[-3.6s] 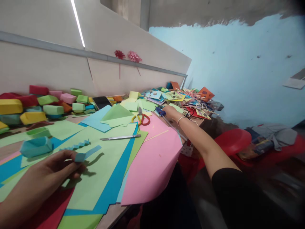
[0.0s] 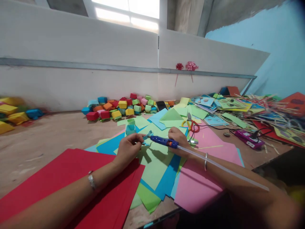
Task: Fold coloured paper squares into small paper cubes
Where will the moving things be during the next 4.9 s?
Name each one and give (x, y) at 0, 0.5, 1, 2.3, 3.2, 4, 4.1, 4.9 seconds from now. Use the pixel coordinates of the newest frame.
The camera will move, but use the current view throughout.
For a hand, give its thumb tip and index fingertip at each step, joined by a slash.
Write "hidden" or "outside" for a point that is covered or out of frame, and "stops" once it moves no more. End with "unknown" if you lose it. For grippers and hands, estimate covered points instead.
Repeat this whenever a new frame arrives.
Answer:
blue hot glue gun: (164, 142) (165, 141) (165, 142) (174, 131) (167, 136) (165, 138) stops
light blue paper strip: (147, 136) (147, 137) (147, 137) (150, 137) (156, 146) (155, 149) stops
left hand: (141, 143)/(143, 143) (141, 144)/(143, 144) (141, 143)/(143, 143) (147, 141)/(145, 137) (153, 147)/(153, 149) (154, 149)/(153, 151) (155, 151)/(155, 151) (154, 151)/(154, 148)
right hand: (169, 142)/(173, 142) (169, 141)/(174, 143) (170, 143)/(173, 143) (161, 142)/(168, 137) (162, 144)/(162, 143) (160, 146)/(160, 145) (160, 146)/(160, 145) (158, 148)/(159, 145)

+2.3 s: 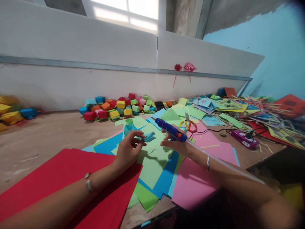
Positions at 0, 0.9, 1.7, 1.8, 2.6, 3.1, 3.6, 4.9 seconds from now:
blue hot glue gun: (172, 130) (165, 136) (163, 138) (163, 138) (163, 136) (164, 133) (166, 136) (166, 138)
light blue paper strip: (148, 137) (154, 146) (153, 149) (151, 149) (150, 149) (150, 144) (145, 139) (146, 141)
left hand: (145, 141)/(143, 137) (151, 147)/(151, 148) (152, 149)/(151, 151) (153, 150)/(153, 150) (152, 150)/(152, 148) (150, 146)/(150, 145) (148, 142)/(145, 138) (147, 143)/(147, 141)
right hand: (159, 142)/(166, 137) (160, 144)/(160, 143) (158, 145)/(158, 144) (158, 145)/(158, 144) (156, 147)/(157, 144) (159, 142)/(163, 142) (170, 139)/(173, 140) (171, 140)/(171, 141)

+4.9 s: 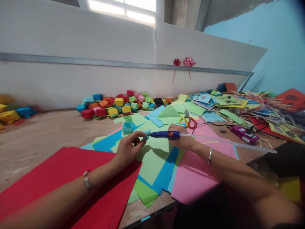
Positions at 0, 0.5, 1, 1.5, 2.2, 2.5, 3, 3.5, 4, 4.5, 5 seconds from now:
blue hot glue gun: (165, 135) (166, 136) (165, 131) (162, 136) (164, 132) (165, 132) (164, 133) (162, 139) (161, 142) stops
light blue paper strip: (145, 138) (145, 138) (150, 141) (154, 148) (155, 149) (157, 150) (155, 149) (144, 138) stops
left hand: (146, 140)/(146, 138) (145, 140)/(146, 137) (149, 144)/(146, 139) (151, 149)/(151, 148) (152, 150)/(156, 147) (153, 154)/(160, 144) (153, 152)/(155, 149) (149, 140)/(145, 137) (146, 141)/(145, 138) stops
right hand: (171, 137)/(171, 138) (171, 138)/(172, 140) (157, 146)/(161, 138) (158, 146)/(158, 143) (158, 145)/(160, 144) (159, 146)/(162, 146) (157, 143)/(160, 142) (170, 142)/(172, 143) (170, 145)/(172, 144) (172, 146)/(172, 146) (172, 145)/(173, 144)

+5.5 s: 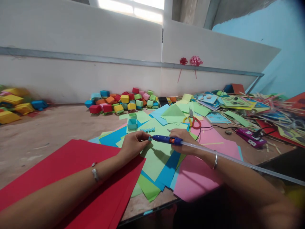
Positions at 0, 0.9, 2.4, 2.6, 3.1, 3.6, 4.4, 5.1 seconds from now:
blue hot glue gun: (167, 140) (168, 141) (215, 121) (216, 124) (221, 127) stops
light blue paper strip: (150, 139) (150, 138) hidden (142, 127) (145, 129) (143, 126) (146, 130) (147, 129)
small green paper box: (132, 116) (132, 116) (132, 116) (132, 116) (132, 116) (132, 116) (131, 116) (148, 122)
small light blue paper box: (132, 124) (132, 124) (132, 124) (132, 124) (132, 124) (136, 124) (140, 123) hidden
right hand: (174, 145)/(175, 143) (175, 145)/(175, 146) (222, 126)/(219, 122) (224, 131)/(220, 126) (155, 123)/(151, 120) unknown

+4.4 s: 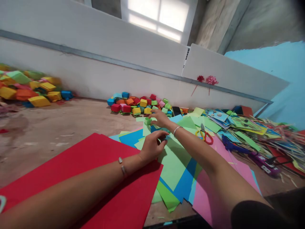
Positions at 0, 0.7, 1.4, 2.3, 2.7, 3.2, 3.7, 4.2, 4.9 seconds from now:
light blue paper strip: (166, 137) (164, 138) (162, 139) (159, 137) (159, 136) (161, 138) (165, 140) (169, 141) (171, 150)
small green paper box: (148, 121) (170, 130) (166, 133) (164, 135) (165, 135) (165, 137) (169, 137) (174, 137) (180, 148)
left hand: (165, 140)/(169, 136) (164, 138)/(165, 134) (164, 138)/(164, 136) (162, 139)/(163, 129) (158, 141)/(163, 128) (158, 143)/(162, 129) (158, 144)/(163, 129) (163, 143)/(165, 130) (168, 151)/(166, 148)
right hand: (153, 122)/(151, 121) (171, 131)/(171, 132) (168, 135)/(167, 138) (167, 138)/(165, 137) (166, 140)/(164, 139) (162, 143)/(162, 142) (163, 142)/(163, 141) (165, 140)/(164, 139) (187, 141)/(184, 137)

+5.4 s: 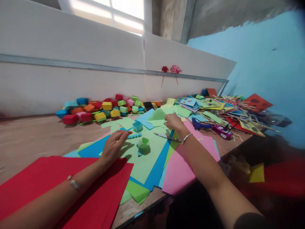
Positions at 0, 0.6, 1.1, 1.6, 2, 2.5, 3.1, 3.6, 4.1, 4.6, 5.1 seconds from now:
blue hot glue gun: (201, 125) (201, 125) (196, 123) (195, 119) (175, 105) (151, 127) (150, 129) (150, 130) (150, 129) (191, 115) (197, 120)
light blue zigzag paper strip: (135, 135) (127, 139) (131, 137) (126, 133) (128, 131) (127, 131) (129, 131) (130, 132) (129, 133) (131, 131) (128, 129)
left hand: (129, 133)/(132, 134) (132, 141)/(131, 139) (130, 138)/(130, 135) (129, 136)/(128, 134) (131, 133)/(131, 133) (130, 133)/(130, 134) (131, 132)/(130, 136) (131, 133)/(130, 137) (132, 134)/(132, 136) (133, 133)/(130, 133) (130, 130)/(123, 130)
right hand: (167, 123)/(166, 121) (193, 117)/(194, 113) (202, 126)/(199, 124) (199, 123)/(198, 122) (172, 111)/(171, 110) (150, 132)/(152, 133) (150, 135)/(152, 136) (149, 137)/(151, 136) (150, 136)/(151, 135) (196, 117)/(195, 116) (200, 127)/(200, 125)

